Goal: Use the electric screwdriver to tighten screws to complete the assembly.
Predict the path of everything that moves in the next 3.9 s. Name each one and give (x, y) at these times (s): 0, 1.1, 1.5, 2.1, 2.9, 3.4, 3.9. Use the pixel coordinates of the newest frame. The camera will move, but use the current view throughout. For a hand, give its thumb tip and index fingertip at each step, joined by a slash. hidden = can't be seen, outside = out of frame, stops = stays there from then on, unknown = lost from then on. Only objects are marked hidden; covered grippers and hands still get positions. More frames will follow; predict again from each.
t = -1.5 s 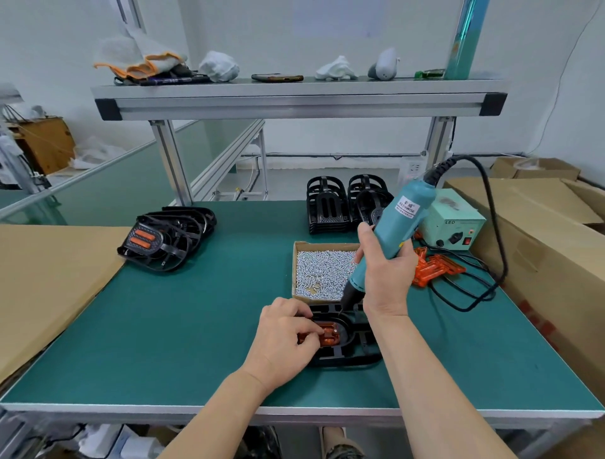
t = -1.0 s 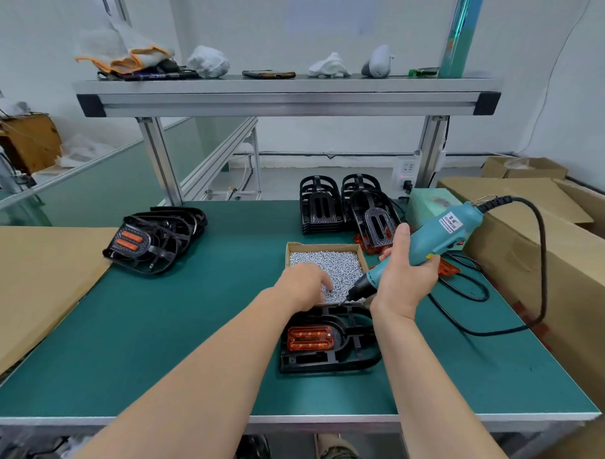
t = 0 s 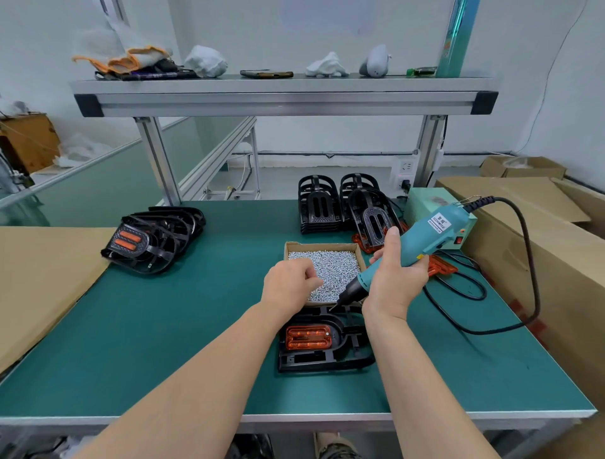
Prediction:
teal electric screwdriver: (407, 249) (420, 239) (415, 242) (411, 241) (402, 250) (397, 257) (389, 241)
small silver screw: hidden (320, 298) (320, 299) (318, 297) (315, 293) (312, 298) (304, 311)
left hand: (319, 277)/(312, 281) (316, 306)/(312, 297) (318, 308)/(313, 299) (315, 304)/(311, 297) (315, 300)/(309, 288) (305, 303)/(311, 281) (295, 318)/(293, 273)
right hand: (394, 229)/(401, 235) (406, 214)/(404, 226) (403, 218)/(402, 229) (399, 220)/(401, 227) (396, 225)/(396, 234) (391, 232)/(391, 242) (373, 222)/(377, 235)

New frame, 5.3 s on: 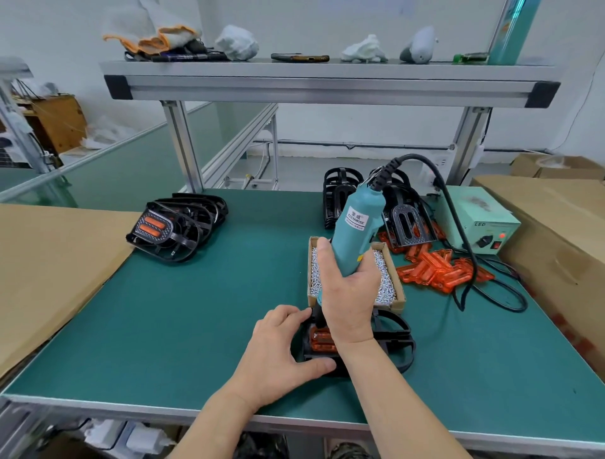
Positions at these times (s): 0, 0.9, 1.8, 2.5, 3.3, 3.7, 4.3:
teal electric screwdriver: (350, 241) (399, 229) (371, 268) stops
black tail light with orange lens: (355, 343) (352, 344) (353, 344) (357, 342) (365, 324) (241, 255) (166, 239)
left hand: (335, 361)/(316, 309) (335, 362)/(315, 307) (335, 361)/(314, 305) (334, 359)/(316, 304) (326, 301)/(332, 287) (211, 269)/(216, 271) (132, 243)/(115, 250)
right hand: (320, 239)/(330, 256) (384, 206)/(385, 219) (384, 274)/(379, 272) (388, 309)/(398, 311) (382, 319)/(383, 325) (383, 307)/(380, 323) (381, 312)/(378, 323)

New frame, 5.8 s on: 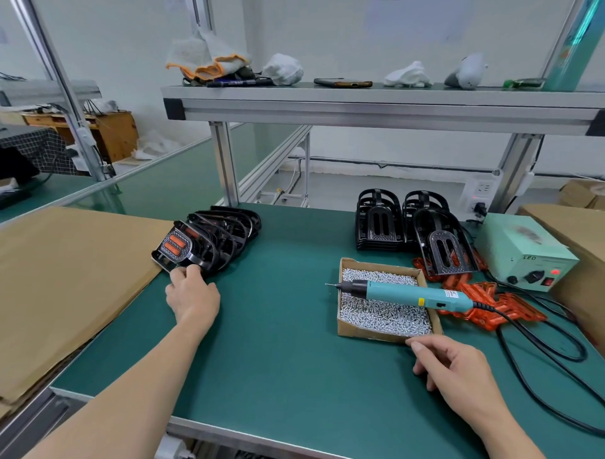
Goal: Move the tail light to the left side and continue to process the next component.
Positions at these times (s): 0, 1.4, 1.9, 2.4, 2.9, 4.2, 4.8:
black plastic tail light base: (444, 244) (440, 242) (438, 241) (436, 231) (396, 245) (353, 357) (381, 333)
left hand: (208, 284)/(197, 277) (293, 310)/(292, 309) (294, 310)/(293, 308) (295, 309)/(292, 306) (294, 308)/(289, 295) (307, 344)/(309, 313) (407, 368)/(390, 316)
right hand: (413, 346)/(406, 348) (454, 261)/(463, 249) (449, 262)/(464, 252) (449, 249)/(462, 243) (421, 273)/(423, 256) (406, 388)/(400, 372) (401, 387)/(406, 370)

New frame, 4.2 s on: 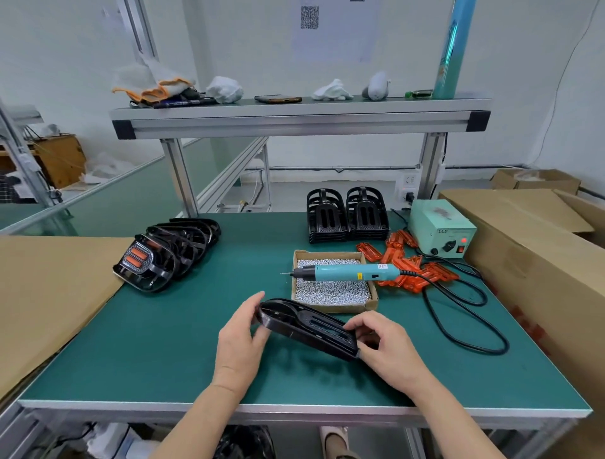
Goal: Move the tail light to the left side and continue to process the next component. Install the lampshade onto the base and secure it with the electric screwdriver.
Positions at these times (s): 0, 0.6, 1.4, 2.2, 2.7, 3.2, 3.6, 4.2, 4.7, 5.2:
black plastic tail light base: (307, 328) (328, 298) (345, 316) (331, 329) (334, 326) (335, 323) (333, 324) (330, 327) (329, 330) (326, 338)
orange plastic lampshade: hidden hidden hidden hidden hidden hidden (408, 249) (379, 255) (352, 295) (342, 307)
left hand: (266, 324)/(265, 297) (340, 320)/(330, 286) (349, 365)/(340, 297) (279, 301)/(285, 293) (285, 317)/(286, 323) (285, 315)/(287, 321) (284, 315)/(287, 321) (285, 315)/(287, 322) (286, 314)/(287, 321) (289, 319)/(287, 314)
right hand: (351, 346)/(344, 332) (346, 345)/(348, 330) (366, 324)/(357, 318) (370, 316)/(365, 309) (413, 272)/(407, 266) (392, 266)/(414, 267) (403, 258)/(413, 260) (377, 262)/(383, 256) (360, 287)/(351, 301) (352, 297)/(341, 312)

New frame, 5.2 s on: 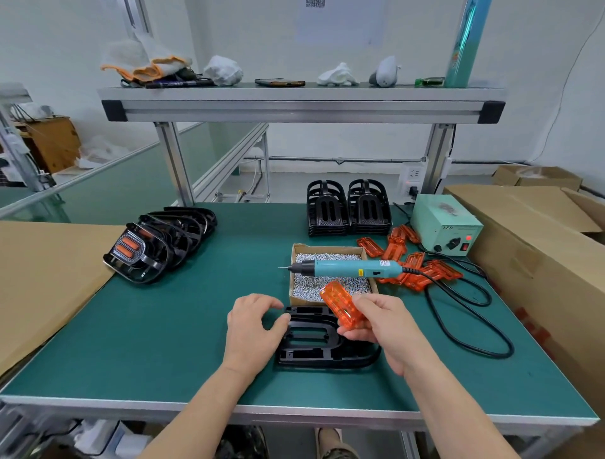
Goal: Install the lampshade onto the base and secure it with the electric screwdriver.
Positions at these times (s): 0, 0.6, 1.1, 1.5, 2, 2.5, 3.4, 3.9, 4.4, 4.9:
teal electric screwdriver: (346, 269) (346, 269) (346, 269) (346, 269) (346, 269) (346, 269) (346, 269) (346, 269) (346, 269) (398, 253)
orange plastic lampshade: (342, 305) (324, 320) (321, 305) (327, 302) (321, 308) (314, 318) (308, 334) (311, 331) (311, 325) (323, 332)
left hand: (286, 316)/(284, 310) (308, 321)/(307, 289) (331, 324)/(311, 310) (338, 322)/(327, 306) (314, 318)/(313, 282) (304, 322)/(310, 286) (277, 333)/(296, 328) (312, 344)/(316, 338) (310, 337)/(316, 336) (303, 280)/(308, 278)
right hand: (353, 295)/(340, 311) (334, 307)/(325, 323) (335, 305)/(317, 308) (335, 310)/(320, 307) (341, 315)/(335, 292) (331, 319)/(328, 317) (319, 322)/(319, 326) (336, 275)/(338, 279) (343, 251)/(341, 265) (389, 234)/(393, 240)

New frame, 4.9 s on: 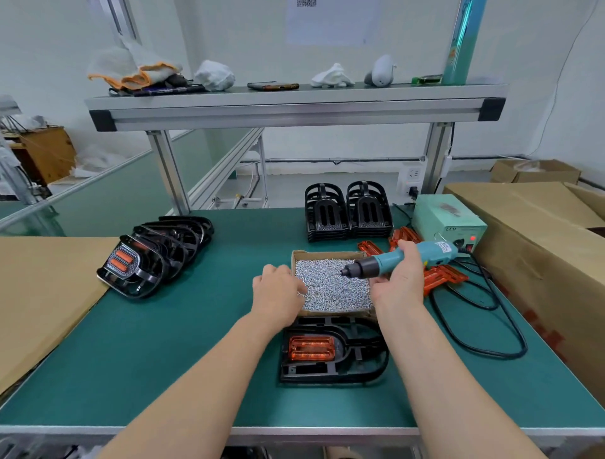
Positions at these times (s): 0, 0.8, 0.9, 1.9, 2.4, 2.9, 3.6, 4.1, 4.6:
teal electric screwdriver: (401, 258) (411, 267) (412, 267) (416, 259) (416, 264) (414, 265) (413, 266) (412, 273) (401, 255)
orange plastic lampshade: (312, 348) (312, 348) (312, 348) (312, 348) (312, 348) (312, 348) (312, 348) (312, 348) (323, 355)
small silver screw: hidden (320, 308) (321, 316) (327, 320) (328, 325) (328, 326) (328, 327) (322, 332) (333, 339)
left hand: (304, 288)/(309, 286) (324, 308)/(315, 303) (324, 320)/(318, 310) (323, 326)/(326, 326) (326, 334)/(327, 327) (327, 335)/(324, 327) (326, 334)/(327, 330) (324, 336)/(325, 291) (313, 355)/(321, 351)
right hand: (391, 239)/(395, 245) (396, 238)/(402, 247) (398, 235)/(404, 245) (394, 230)/(402, 240) (393, 234)/(402, 244) (392, 236)/(400, 247) (391, 237)/(398, 247) (392, 244)/(399, 254) (374, 238)/(384, 251)

